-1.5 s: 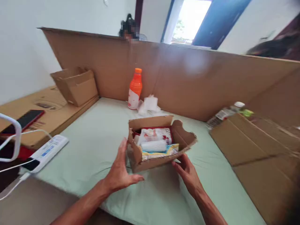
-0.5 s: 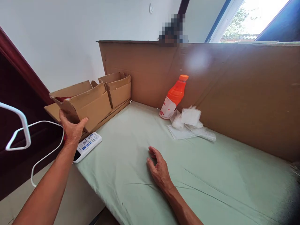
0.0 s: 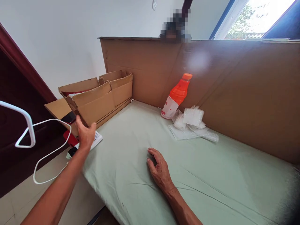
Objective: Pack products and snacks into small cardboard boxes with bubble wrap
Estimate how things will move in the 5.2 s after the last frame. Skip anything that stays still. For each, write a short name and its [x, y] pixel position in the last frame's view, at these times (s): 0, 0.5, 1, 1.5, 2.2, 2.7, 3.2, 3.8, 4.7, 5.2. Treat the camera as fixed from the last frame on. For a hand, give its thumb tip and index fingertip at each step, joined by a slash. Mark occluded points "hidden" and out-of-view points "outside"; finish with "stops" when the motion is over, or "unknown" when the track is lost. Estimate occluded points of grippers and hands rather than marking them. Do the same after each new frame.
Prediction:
cardboard box with white and yellow packets: [88, 104] [114, 102] stops
cardboard box with red snack packets: outside outside outside outside [184, 190] [154, 144] [162, 151] [163, 148] [163, 144] [165, 146]
bubble wrap sheet: [193, 117] [193, 117] [193, 117] [193, 117] [193, 117] [193, 117] [203, 117] [268, 202] [262, 192] outside
bubble wrap sheet: hidden hidden hidden hidden hidden hidden [193, 122] [242, 191] stops
left hand: [100, 126]/[85, 114] [147, 168]/[150, 157] outside outside/[197, 216] [173, 214]/[157, 182] [153, 157]/[145, 145] [157, 161]/[148, 150] [153, 160]/[145, 152] [150, 155]/[142, 142] [150, 156]/[142, 142]
right hand: [149, 159]/[147, 150] [142, 185]/[139, 171] outside outside outside [209, 171]/[195, 169] [204, 129]/[205, 120] [230, 213]/[221, 193] [284, 205]/[277, 190] outside

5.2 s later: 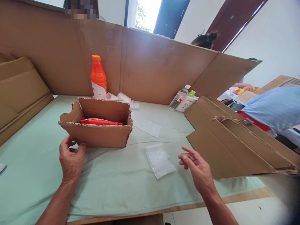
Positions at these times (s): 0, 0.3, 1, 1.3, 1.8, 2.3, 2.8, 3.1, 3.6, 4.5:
bubble wrap sheet: [159, 161] [159, 161] [159, 161] [159, 161] [159, 161] [155, 155] [151, 157] [152, 162] [158, 154] [154, 147]
left hand: [84, 141]/[73, 133] [85, 142]/[75, 136] [89, 141]/[75, 135] [90, 141]/[76, 134] [90, 141]/[77, 134] [85, 146]/[68, 137] [133, 184]/[137, 174] [142, 175]/[145, 176] [146, 169]/[150, 174] [141, 151]/[151, 143]
right hand: [181, 153]/[178, 147] [165, 138]/[163, 131] [279, 159]/[276, 143] [157, 140]/[151, 133] [150, 136]/[148, 136] [164, 157]/[155, 152] [160, 159]/[153, 156] [163, 156]/[158, 155] [162, 128]/[158, 127] [152, 135]/[148, 135]

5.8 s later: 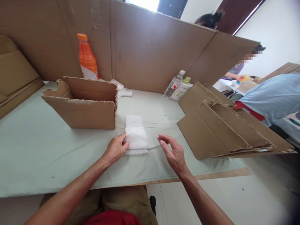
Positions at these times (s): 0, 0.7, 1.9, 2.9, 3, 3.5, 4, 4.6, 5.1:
cardboard box with red snack packets: [85, 105] [85, 105] [85, 105] [92, 104] [91, 105] [88, 103] [95, 105] [110, 115] [57, 100]
bubble wrap sheet: [136, 139] [135, 143] [132, 141] [136, 112] [133, 88] [94, 97] [98, 99] stops
bubble wrap sheet: [134, 122] [135, 128] [132, 141] [138, 113] [137, 90] [95, 97] [98, 99] stops
left hand: [128, 143]/[127, 145] [127, 152]/[132, 142] [122, 147]/[118, 136] [70, 111]/[74, 99] [71, 116]/[75, 109] [73, 120]/[72, 111] [72, 120]/[60, 107] [92, 141]/[63, 120] [64, 123]/[22, 110]
right hand: [158, 142]/[154, 138] [141, 150]/[136, 149] [138, 150]/[135, 143] [140, 117]/[141, 113] [136, 97]/[138, 95] [100, 98]/[102, 101] [120, 119]/[120, 110] [124, 118]/[129, 111] [92, 124]/[88, 115]

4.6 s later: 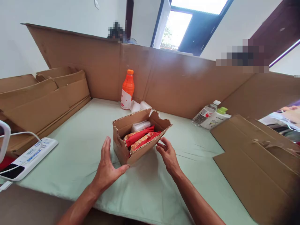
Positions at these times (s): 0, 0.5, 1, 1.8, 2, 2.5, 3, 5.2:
cardboard box with red snack packets: [140, 136] [105, 118] [89, 96] stops
cardboard box with white product carton: [258, 184] [258, 184] [258, 184] [258, 184] [258, 184] [258, 184] [258, 184] [151, 153]
left hand: [126, 162]/[108, 137] [105, 138]/[81, 123] [92, 109]/[73, 99] [92, 112]/[87, 110] [96, 117]/[91, 114] [124, 149]/[123, 141] outside [123, 166]/[124, 144]
right hand: [156, 144]/[159, 136] [122, 142]/[120, 133] [120, 144]/[116, 140] [118, 145]/[115, 141] [117, 145]/[114, 141] [121, 181]/[120, 171] [281, 183]/[293, 172] [170, 149]/[175, 155]

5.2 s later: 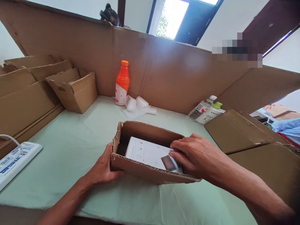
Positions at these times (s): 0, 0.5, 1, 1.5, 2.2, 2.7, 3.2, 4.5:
cardboard box with white product carton: [150, 155] [150, 156] [148, 157] [153, 156] [170, 132] [166, 127] [156, 126] [159, 126]
bubble wrap sheet: [131, 104] [131, 104] [131, 104] [131, 104] [131, 104] [131, 106] [123, 114] [134, 169]
left hand: [120, 169]/[120, 144] [123, 169]/[121, 146] [125, 170]/[121, 155] [123, 170]/[120, 148] [144, 145]/[145, 126] [134, 112]/[132, 104] [123, 115]/[122, 115] [137, 172]/[138, 164]

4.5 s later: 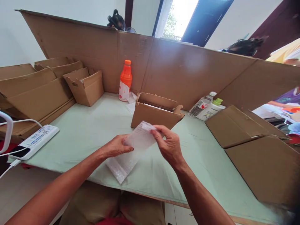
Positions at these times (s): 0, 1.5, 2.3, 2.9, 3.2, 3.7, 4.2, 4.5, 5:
bubble wrap sheet: [132, 149] [141, 149] [139, 152] [138, 153] [137, 158] [130, 163] [156, 150] [171, 104] [145, 104]
left hand: [134, 149]/[136, 145] [120, 168]/[132, 162] [127, 161]/[133, 156] [130, 156]/[132, 151] [127, 164]/[134, 158] [128, 165]/[123, 151] [135, 144]/[134, 138] [137, 126]/[134, 113] [137, 132]/[137, 119]
right hand: [153, 129]/[149, 129] [135, 182]/[135, 165] [140, 175]/[138, 168] [140, 170]/[137, 163] [139, 170]/[137, 164] [139, 171]/[136, 165] [164, 154]/[160, 151] [179, 103]/[177, 103] [151, 98]/[151, 101]

